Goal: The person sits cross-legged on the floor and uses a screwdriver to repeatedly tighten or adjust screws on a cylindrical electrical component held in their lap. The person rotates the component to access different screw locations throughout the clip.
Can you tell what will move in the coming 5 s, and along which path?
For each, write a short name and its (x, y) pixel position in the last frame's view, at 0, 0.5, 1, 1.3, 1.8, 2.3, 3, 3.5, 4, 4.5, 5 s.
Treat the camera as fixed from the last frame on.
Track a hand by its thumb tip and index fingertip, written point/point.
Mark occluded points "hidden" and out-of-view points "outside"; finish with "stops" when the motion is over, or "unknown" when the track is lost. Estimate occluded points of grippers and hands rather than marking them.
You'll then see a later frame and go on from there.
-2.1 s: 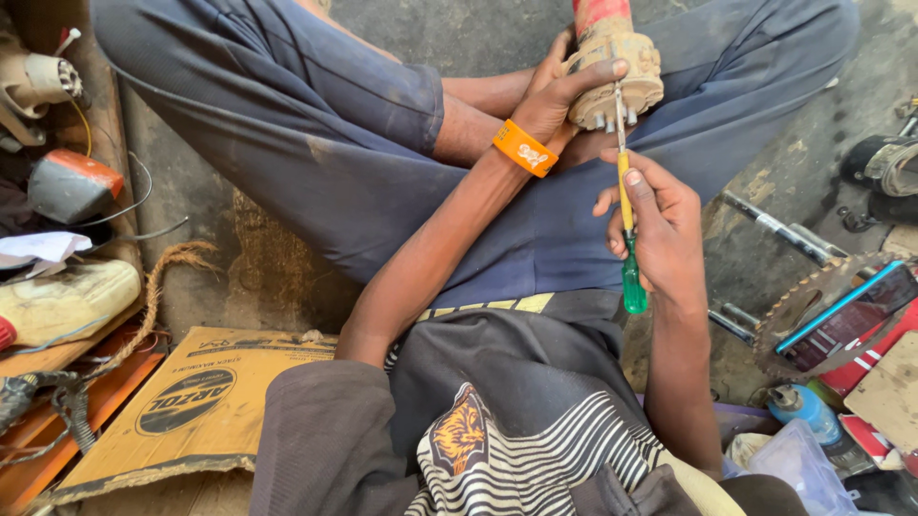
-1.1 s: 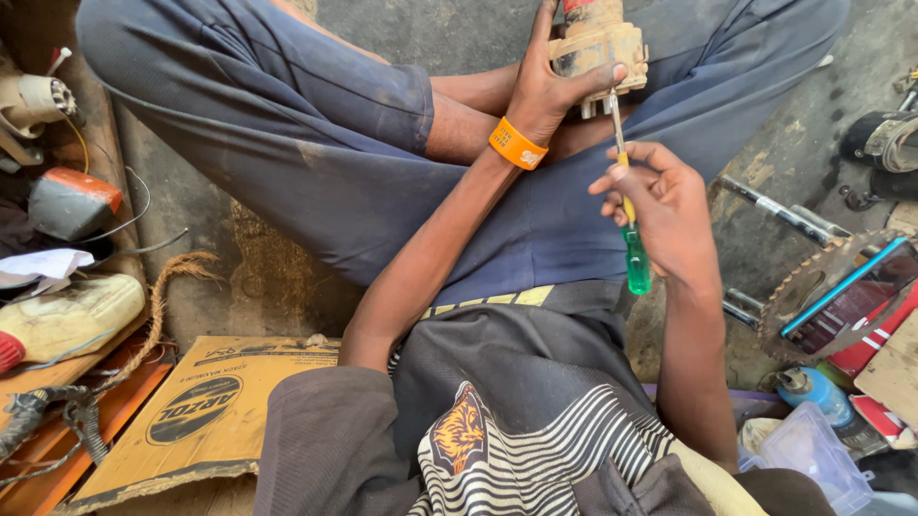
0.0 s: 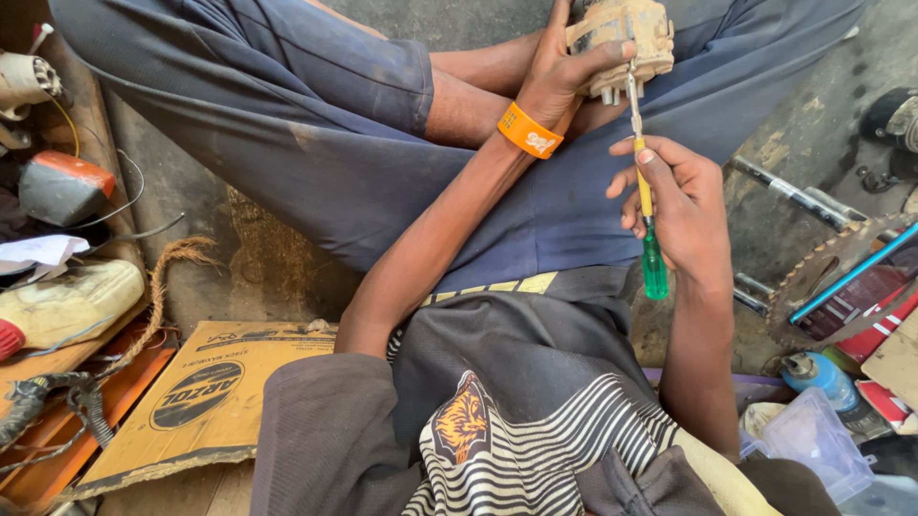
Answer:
red and beige cylindrical motor component: (621, 36) (625, 37) (620, 37) (620, 35) (618, 35) (619, 41) (615, 32) outside outside outside (543, 17)
green-handled screwdriver with yellow shaft: (644, 186) (643, 190) (649, 183) (650, 187) (643, 184) (672, 165) (692, 116) (701, 70) outside (629, 154) (659, 157)
thin metal screw: hidden hidden hidden hidden hidden hidden (640, 75) outside hidden hidden hidden
left hand: (626, 51)/outside (631, 55)/outside (640, 57)/outside (644, 62)/outside (642, 60)/outside (635, 41)/outside (638, 34)/outside outside outside outside (539, 2)/outside
right hand: (643, 151)/(615, 152) (649, 153)/(618, 158) (637, 161)/(637, 151) (640, 158)/(623, 156) (626, 165)/(641, 155) (666, 125)/(650, 132) (640, 87)/(649, 101) (705, 10)/(684, 26) outside (633, 155)/(633, 112) (667, 222)/(677, 170)

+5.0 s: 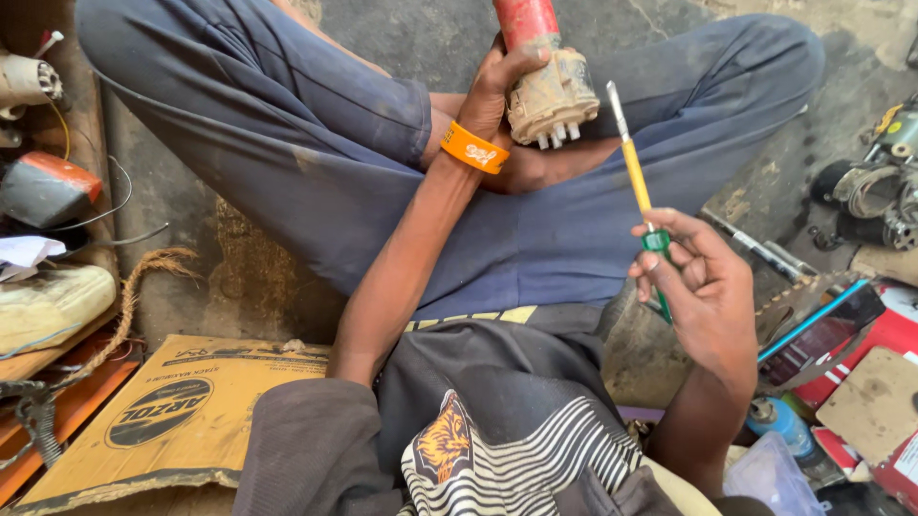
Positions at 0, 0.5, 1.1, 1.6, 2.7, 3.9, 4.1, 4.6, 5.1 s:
red and beige cylindrical motor component: (542, 69) (551, 82) (556, 89) (562, 96) (546, 75) (554, 137) (561, 139) (556, 129) (561, 129)
green-handled screwdriver with yellow shaft: (641, 198) (621, 211) (576, 222) (570, 222) (578, 188) (582, 255) (586, 249) (579, 224) (602, 202)
left hand: (540, 56)/(547, 30) (564, 66)/(560, 40) (559, 76)/(579, 58) (576, 85)/(593, 71) (560, 53)/(567, 67) (587, 140)/(573, 131) (586, 132)/(573, 136) (577, 110)/(572, 115) (565, 97)/(558, 104)
right hand: (647, 257)/(657, 210) (638, 265)/(635, 224) (601, 273)/(582, 242) (588, 268)/(560, 244) (602, 230)/(574, 198) (606, 290)/(578, 271) (603, 282)/(577, 263) (586, 260)/(570, 244) (600, 245)/(616, 222)

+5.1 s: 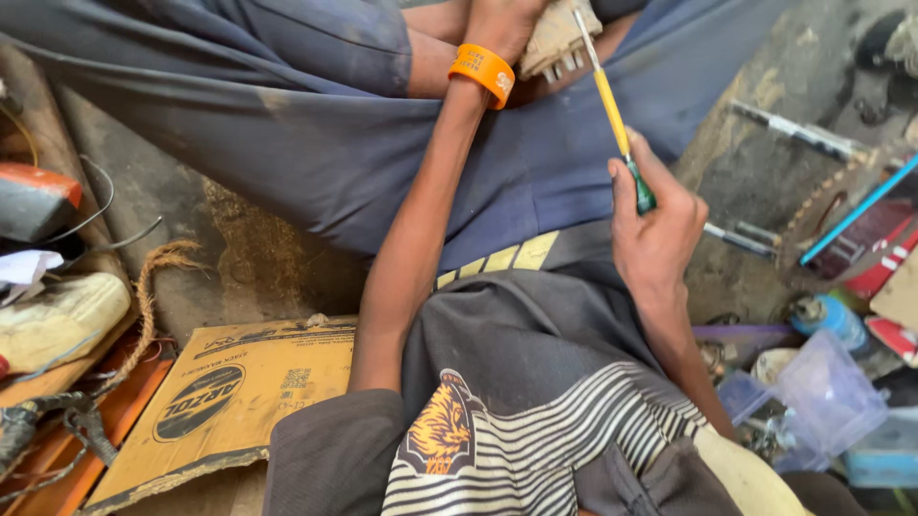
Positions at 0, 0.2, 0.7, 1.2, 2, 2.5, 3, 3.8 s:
red and beige cylindrical motor component: (555, 29) (547, 34) (540, 28) (507, 5) outside outside outside outside
green-handled screwdriver with yellow shaft: (612, 112) (616, 125) (590, 133) (611, 143) (595, 109) (584, 97) (581, 96) (582, 84)
left hand: outside outside/(553, 6) outside/(555, 1) outside outside outside outside outside
right hand: (616, 165)/(633, 134) (633, 177)/(639, 138) (608, 185)/(608, 150) (643, 179)/(627, 136) (643, 153)/(622, 111) (602, 156)/(636, 85) (604, 156)/(575, 114) (617, 145)/(569, 120)

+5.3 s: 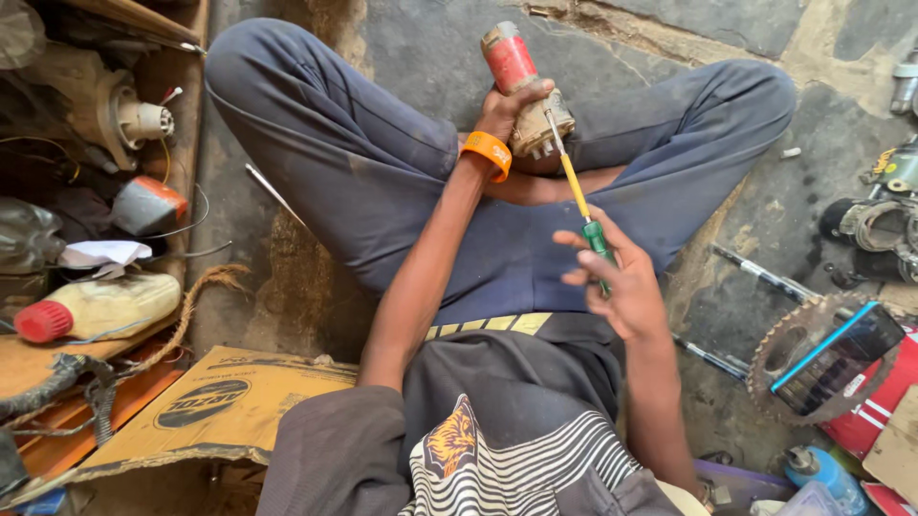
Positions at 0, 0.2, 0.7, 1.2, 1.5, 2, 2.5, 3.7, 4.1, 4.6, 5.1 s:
right hand: (585, 258)/(590, 207) (589, 254)/(606, 197) (598, 248)/(611, 201) (607, 248)/(602, 223) (606, 237)/(591, 217) (585, 240)/(592, 211) (596, 242)/(585, 211) (621, 238)/(600, 208) (610, 253)/(600, 226) (589, 248)/(606, 208) (600, 238)/(579, 208)

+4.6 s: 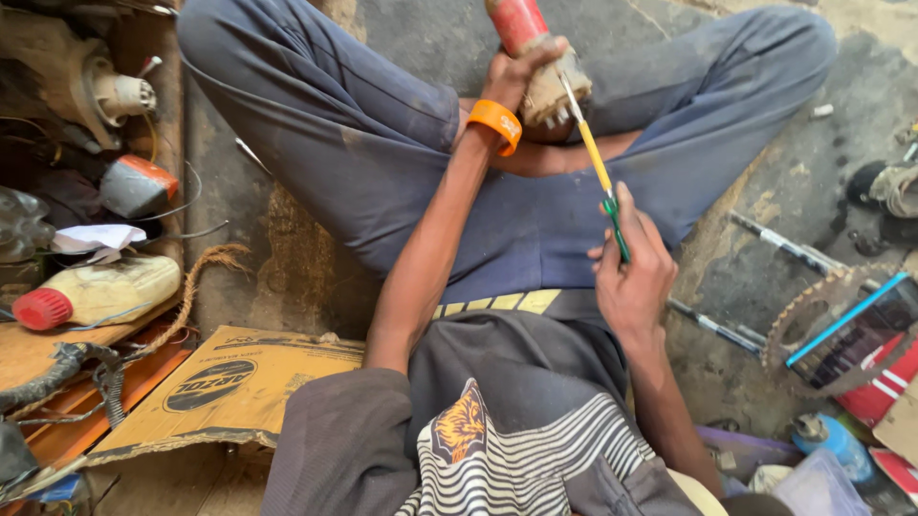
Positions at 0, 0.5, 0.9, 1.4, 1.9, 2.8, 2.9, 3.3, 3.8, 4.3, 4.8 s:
left hand: (554, 49)/(550, 49) (561, 44)/(557, 42) (551, 39)/(543, 36) (551, 28)/(543, 27) (552, 44)/(551, 43) (561, 52)/(549, 43) (560, 50)/(551, 45) (558, 50)/(550, 47) (557, 52)/(549, 48) (549, 48)/(542, 46) (548, 51)/(540, 46)
right hand: (605, 233)/(625, 189) (618, 224)/(596, 189) (640, 223)/(632, 178) (623, 223)/(633, 178) (631, 224)/(594, 196) (598, 240)/(619, 188) (602, 238)/(623, 183) (625, 234)/(592, 206) (645, 230)/(608, 198) (648, 231)/(631, 196) (616, 242)/(627, 198)

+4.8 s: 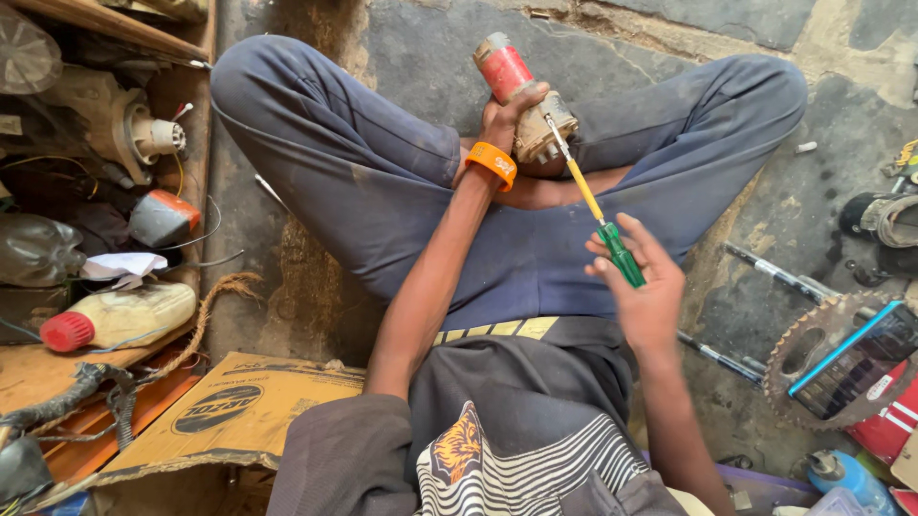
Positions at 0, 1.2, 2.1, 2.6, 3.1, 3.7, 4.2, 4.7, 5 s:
green-handled screwdriver with yellow shaft: (592, 202) (593, 206) (593, 203) (593, 200) (593, 199) (592, 196) (596, 209) (621, 205) (624, 205)
left hand: (540, 87)/(533, 83) (544, 88)/(537, 85) (546, 87)/(537, 82) (542, 85)/(537, 83) (544, 86)/(538, 86) (533, 83)/(538, 87) (520, 87)/(539, 93) (546, 92)/(532, 81) (546, 93)/(533, 84)
right hand: (609, 260)/(619, 219) (622, 252)/(625, 211) (630, 253)/(598, 230) (648, 247)/(612, 220) (605, 260)/(619, 211) (605, 257)/(614, 217) (623, 253)/(605, 228) (676, 248)/(638, 229) (649, 254)/(643, 233)

